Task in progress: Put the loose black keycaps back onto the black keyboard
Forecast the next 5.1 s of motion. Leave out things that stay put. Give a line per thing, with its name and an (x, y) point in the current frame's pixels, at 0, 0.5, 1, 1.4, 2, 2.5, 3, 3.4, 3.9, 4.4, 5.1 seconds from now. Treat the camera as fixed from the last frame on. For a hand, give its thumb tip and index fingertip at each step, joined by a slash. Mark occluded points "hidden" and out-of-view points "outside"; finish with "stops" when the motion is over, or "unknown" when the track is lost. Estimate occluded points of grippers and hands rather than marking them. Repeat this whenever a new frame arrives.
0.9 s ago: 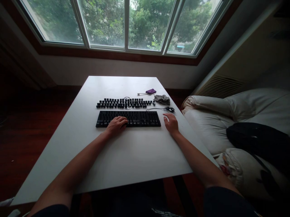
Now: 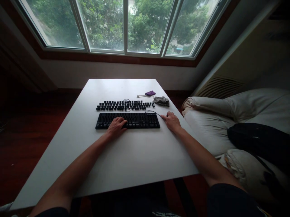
bundled black keyboard cable: (168, 119) (167, 123) (166, 124) (165, 124) (165, 125) (165, 122) stops
left hand: (126, 128)/(128, 122) (126, 131)/(128, 119) (126, 131)/(131, 114) (126, 129)/(131, 113) (126, 127)/(129, 113) (125, 125)/(126, 119) (124, 125)/(128, 120) (125, 127)/(129, 122) (119, 120)/(122, 118) (95, 109)/(97, 107) (97, 109)/(96, 108)
right hand: (164, 118)/(161, 116) (166, 122)/(160, 122) (166, 125)/(159, 121) (167, 125)/(159, 122) (161, 124)/(159, 121) (165, 111)/(164, 113) (162, 110)/(160, 110) (160, 112)/(159, 113) (156, 115)/(155, 116) (153, 115)/(152, 116) (143, 117)/(142, 118)

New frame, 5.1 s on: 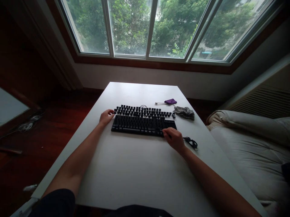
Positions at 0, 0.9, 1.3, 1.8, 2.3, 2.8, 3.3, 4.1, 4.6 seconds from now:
black keycap: (114, 113) (115, 121) (116, 120) (115, 122) (116, 122) (116, 122) (116, 122) hidden hidden
left hand: (114, 115)/(114, 112) (116, 123)/(118, 122) (116, 124)/(117, 119) (115, 124)/(116, 122) (115, 123)/(116, 121) (115, 124)/(116, 120) (115, 123)/(116, 121) (113, 119)/(114, 117) (119, 113)/(120, 112)
right hand: (164, 133)/(162, 133) (125, 128)/(125, 129) (121, 128)/(119, 123) (119, 131)/(117, 123) (119, 131)/(117, 122) (119, 132)/(117, 122) (119, 132)/(116, 123) (119, 132)/(117, 123) (121, 130)/(119, 124)

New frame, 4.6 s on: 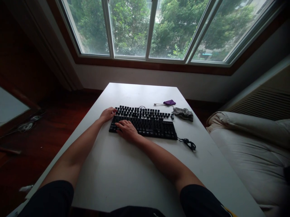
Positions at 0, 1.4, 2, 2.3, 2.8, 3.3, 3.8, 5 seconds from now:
black keycap: (114, 113) (116, 122) stops
left hand: (116, 114)/(117, 112) (117, 124)/(117, 123) stops

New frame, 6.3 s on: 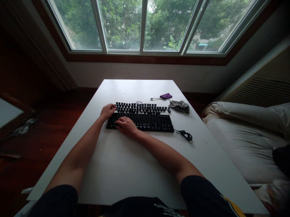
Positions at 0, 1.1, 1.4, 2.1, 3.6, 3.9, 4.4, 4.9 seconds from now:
black keycap: (115, 108) (120, 115) (120, 117) (117, 119) (117, 118) hidden hidden hidden
left hand: (117, 109)/(116, 108) (119, 116)/(120, 117) (118, 119)/(120, 117) (115, 120)/(116, 119) (116, 118)/(117, 117) (116, 111)/(118, 110) (118, 110)/(120, 110) (118, 109)/(119, 109)
right hand: (117, 126)/(116, 124) (122, 120)/(121, 117) (121, 120)/(121, 118) (121, 121)/(119, 118) (119, 124)/(117, 121) (120, 124)/(118, 121) (120, 124)/(119, 121) (121, 121)/(120, 119)

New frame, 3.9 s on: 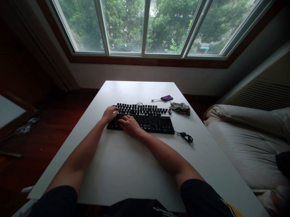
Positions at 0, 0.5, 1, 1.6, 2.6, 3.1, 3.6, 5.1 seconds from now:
black keycap: hidden (119, 110) (119, 109) (120, 119) stops
left hand: (117, 112)/(119, 111) (119, 111)/(120, 111) (119, 110)/(120, 110) (120, 120)/(122, 121) (120, 121)/(121, 121) stops
right hand: (121, 125)/(119, 122) (121, 125)/(119, 122) (122, 122)/(121, 120) (127, 116)/(125, 117) (123, 121)/(121, 120) stops

